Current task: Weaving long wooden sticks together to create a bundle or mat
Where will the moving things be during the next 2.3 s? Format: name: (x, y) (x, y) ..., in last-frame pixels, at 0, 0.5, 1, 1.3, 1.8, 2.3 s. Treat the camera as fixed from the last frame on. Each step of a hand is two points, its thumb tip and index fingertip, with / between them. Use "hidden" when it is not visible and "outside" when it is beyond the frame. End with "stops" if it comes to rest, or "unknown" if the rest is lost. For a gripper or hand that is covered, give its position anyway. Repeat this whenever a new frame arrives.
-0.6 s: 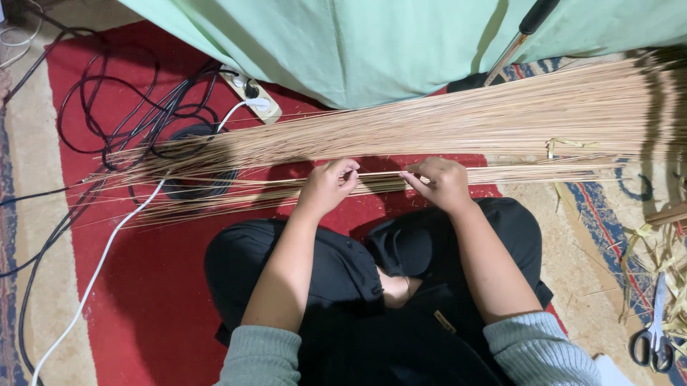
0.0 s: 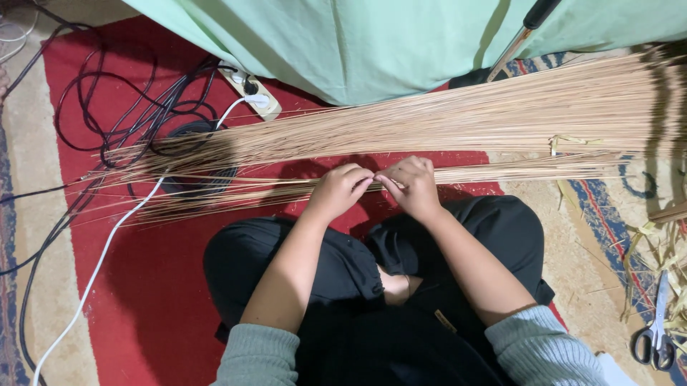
left hand: (369, 181)/(372, 177) (363, 182)/(367, 177) (357, 180)/(359, 174) (357, 175)/(358, 170) stops
right hand: (379, 178)/(379, 177) (405, 159)/(407, 162) (467, 131)/(473, 129) (414, 163)/(419, 153) (409, 168)/(414, 165) (411, 166)/(422, 169)

